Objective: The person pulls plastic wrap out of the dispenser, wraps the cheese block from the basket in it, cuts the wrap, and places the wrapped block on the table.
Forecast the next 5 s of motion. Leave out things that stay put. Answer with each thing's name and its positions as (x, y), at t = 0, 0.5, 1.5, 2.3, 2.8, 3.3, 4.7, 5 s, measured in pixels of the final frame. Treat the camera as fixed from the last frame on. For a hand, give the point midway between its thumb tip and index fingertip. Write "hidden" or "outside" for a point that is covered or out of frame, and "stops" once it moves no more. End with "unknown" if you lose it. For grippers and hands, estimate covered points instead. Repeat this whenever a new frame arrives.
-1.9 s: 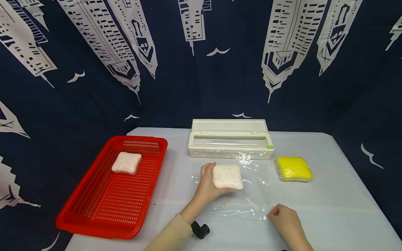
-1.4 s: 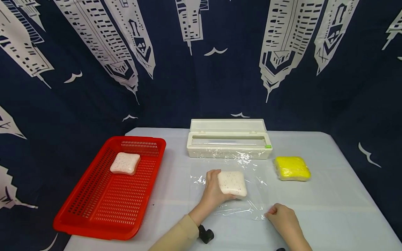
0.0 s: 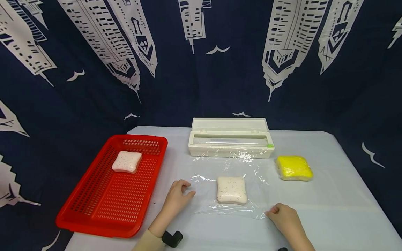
left hand: (197, 190) (196, 214) (197, 203) (199, 194) (196, 192) (197, 193) (195, 194) (202, 194)
right hand: (273, 216) (274, 216) (274, 208) (272, 205) (271, 202) (270, 202) (270, 201) (267, 198)

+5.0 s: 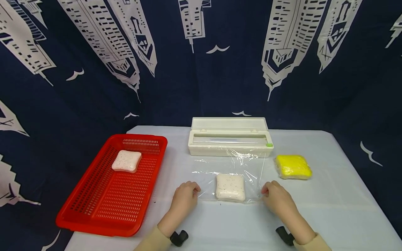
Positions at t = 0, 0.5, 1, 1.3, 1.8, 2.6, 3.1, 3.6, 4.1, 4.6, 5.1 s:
white speckled cheese block: (231, 188) (231, 188) (230, 187) (230, 183) (230, 173) (228, 163) (228, 161) stops
clear plastic wrap sheet: (229, 181) (229, 181) (229, 181) (229, 178) (230, 170) (228, 163) (228, 161) stops
left hand: (202, 193) (222, 202) (222, 199) (220, 192) (224, 176) (223, 157) (223, 153) (221, 152) (220, 141) (260, 143) (270, 145)
right hand: (267, 197) (248, 204) (246, 201) (248, 195) (247, 178) (244, 159) (244, 156) (246, 155) (272, 142) (265, 144) (266, 145)

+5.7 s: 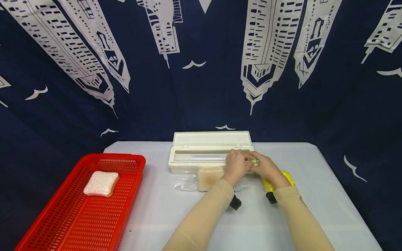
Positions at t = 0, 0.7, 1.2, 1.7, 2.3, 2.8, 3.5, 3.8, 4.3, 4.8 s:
green slide cutter tab: (254, 162) (252, 162) (228, 161) (182, 161) (172, 160) stops
left hand: (257, 161) (252, 162) (229, 161) (185, 160) (173, 159) (174, 167) (182, 166) (185, 165) (183, 172) (182, 175)
right hand: (251, 160) (251, 160) (249, 160) (248, 160) (249, 160) (251, 161) (253, 167) (253, 167) (252, 171) (252, 173)

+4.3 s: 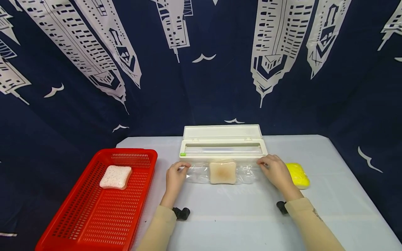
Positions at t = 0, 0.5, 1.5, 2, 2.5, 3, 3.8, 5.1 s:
white speckled cheese block: (223, 172) (223, 172) (223, 172) (223, 172) (222, 172) (224, 184) (230, 205) (227, 203)
clear plastic wrap sheet: (223, 172) (224, 172) (223, 172) (222, 172) (223, 172) (224, 184) (230, 205) (225, 205)
left hand: (194, 166) (192, 169) (210, 165) (209, 166) (208, 170) (206, 179) (214, 200) (215, 198)
right hand: (263, 164) (262, 166) (241, 168) (242, 166) (246, 169) (250, 179) (255, 200) (238, 202)

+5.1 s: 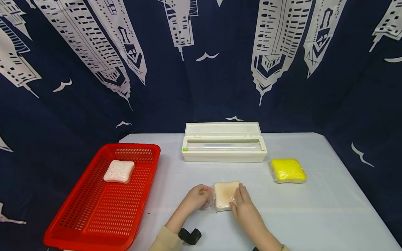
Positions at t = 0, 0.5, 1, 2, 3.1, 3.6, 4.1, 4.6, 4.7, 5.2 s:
white speckled cheese block: (228, 196) (228, 196) (228, 196) (228, 196) (228, 195) (228, 195) (228, 193) (231, 182) (232, 181) (231, 186)
clear plastic wrap sheet: (226, 197) (226, 197) (228, 195) (228, 195) (228, 195) (228, 195) (228, 193) (231, 183) (233, 182) (231, 186)
left hand: (216, 192) (216, 191) (230, 195) (238, 203) (224, 190) (220, 192) (225, 192) (223, 181) (221, 177) (224, 182)
right hand: (239, 195) (238, 196) (238, 197) (240, 201) (240, 189) (244, 191) (240, 192) (242, 184) (244, 184) (246, 186)

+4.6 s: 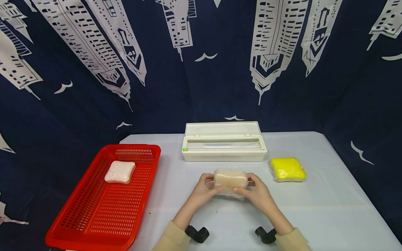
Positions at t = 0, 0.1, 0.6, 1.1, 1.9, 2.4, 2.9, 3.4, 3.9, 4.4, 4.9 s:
white speckled cheese block: (231, 181) (232, 181) (231, 185) (230, 185) (241, 189) (287, 194) (302, 194) (300, 193) stops
clear plastic wrap sheet: (231, 182) (232, 181) (231, 185) (230, 185) (242, 189) (288, 194) (302, 194) (300, 193) stops
left hand: (223, 180) (221, 177) (224, 182) (223, 181) (233, 189) (227, 185) (225, 188) (224, 189) (219, 187) (215, 183) (211, 174)
right hand: (242, 183) (244, 183) (245, 185) (244, 187) (252, 187) (298, 193) (313, 192) (312, 191) (312, 189) (282, 178) (256, 177)

